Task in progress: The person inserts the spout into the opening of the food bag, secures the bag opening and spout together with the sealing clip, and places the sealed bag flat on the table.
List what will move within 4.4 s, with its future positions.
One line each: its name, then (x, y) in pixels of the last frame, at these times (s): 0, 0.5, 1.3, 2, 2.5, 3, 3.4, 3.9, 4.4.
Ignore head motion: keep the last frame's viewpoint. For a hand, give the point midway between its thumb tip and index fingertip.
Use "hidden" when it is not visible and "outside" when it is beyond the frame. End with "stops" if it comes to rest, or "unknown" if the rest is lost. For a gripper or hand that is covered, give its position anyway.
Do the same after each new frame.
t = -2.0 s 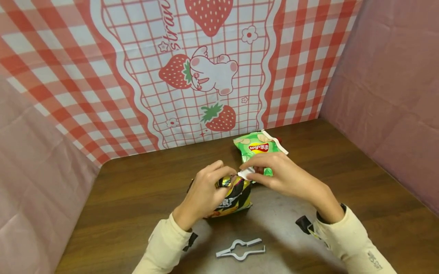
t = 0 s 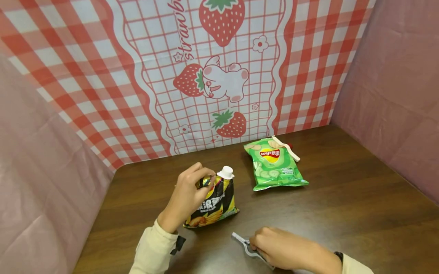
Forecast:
black and yellow chip bag: (212, 203) (211, 202) (211, 202) (212, 203) (211, 203) (217, 204) (220, 205) stops
white spout with cap: (226, 173) (225, 172) (225, 172) (229, 173) (229, 174) (233, 176) (235, 179) stops
gray sealing clip: (251, 248) (254, 244) (258, 203) (232, 178) (229, 179) (232, 180) (232, 183) (236, 184) (236, 186)
left hand: (219, 178) (219, 177) (218, 178) (221, 180) (220, 180) (224, 182) (228, 183) stops
right hand: (258, 251) (265, 249) (263, 205) (244, 184) (238, 183) (236, 175) (233, 180) (235, 183) (239, 182)

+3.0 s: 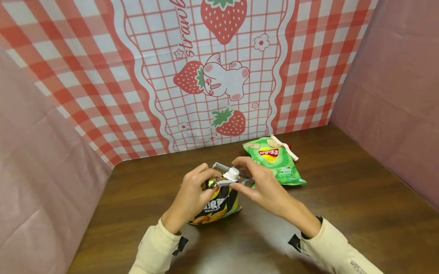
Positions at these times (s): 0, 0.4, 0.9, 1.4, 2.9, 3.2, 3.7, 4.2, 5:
white spout with cap: (233, 174) (234, 177) (237, 179) (237, 179) (240, 182) (241, 184) (242, 182) (241, 184) (239, 182)
gray sealing clip: (231, 179) (232, 182) (235, 183) (236, 184) stops
left hand: (223, 181) (227, 182) (230, 183) (228, 183) (228, 184) (230, 184) (224, 181) (236, 181) (233, 176)
right hand: (235, 174) (232, 179) (234, 181) (238, 181) (243, 185) (242, 188) (243, 186) (241, 187) (238, 187)

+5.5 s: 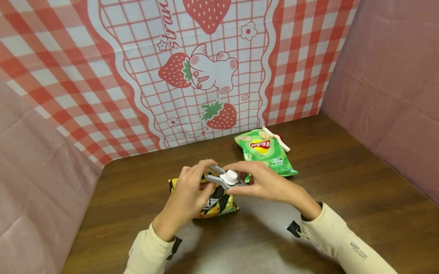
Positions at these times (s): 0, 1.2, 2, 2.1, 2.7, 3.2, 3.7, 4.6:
black and yellow chip bag: (213, 201) (208, 198) (208, 198) (209, 199) (209, 198) (208, 198) (209, 198) (202, 200)
white spout with cap: (230, 177) hidden (225, 178) (226, 179) (224, 177) (224, 176) (221, 172) (221, 173)
gray sealing clip: (227, 183) (235, 183) (227, 184) (228, 184) (223, 184) (224, 182) (218, 179) (217, 179)
left hand: (221, 173) (237, 182) (229, 178) (229, 178) (226, 177) (226, 176) (220, 174) (197, 175)

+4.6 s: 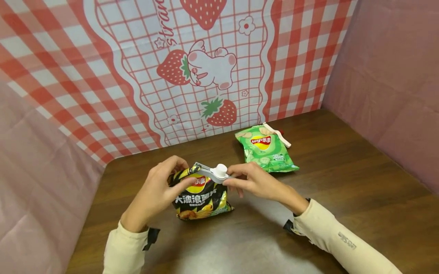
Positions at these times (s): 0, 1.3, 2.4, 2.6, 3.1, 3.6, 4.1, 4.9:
black and yellow chip bag: (201, 196) (193, 204) (198, 201) (198, 202) (202, 200) (204, 202) (202, 206) (200, 210)
white spout with cap: (220, 170) (212, 172) (217, 167) (221, 173) (224, 176) (226, 181) (225, 181) (223, 183)
gray sealing clip: (216, 176) (209, 178) (213, 174) (217, 178) (219, 180) (219, 182) (218, 183) (216, 185)
left hand: (196, 172) (189, 174) (202, 166) (205, 168) (209, 171) (210, 176) stops
right hand: (230, 184) (222, 184) (225, 179) (223, 181) (223, 181) (222, 184) (221, 184) (219, 187)

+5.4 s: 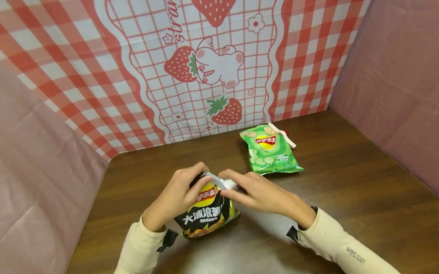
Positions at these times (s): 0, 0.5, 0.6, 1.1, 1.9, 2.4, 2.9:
black and yellow chip bag: (206, 209) (210, 207) (210, 207) (211, 203) (209, 194) (212, 193) (201, 173)
white spout with cap: (229, 183) (231, 177) (231, 175) (230, 174) (230, 161) (230, 158) (219, 141)
gray sealing clip: (222, 185) (224, 181) (225, 181) (224, 179) (224, 164) (228, 165) (217, 146)
left hand: (216, 178) (217, 173) (216, 173) (215, 171) (194, 184) (201, 189) (193, 170)
right hand: (224, 187) (227, 183) (228, 184) (236, 187) (238, 176) (241, 176) (231, 180)

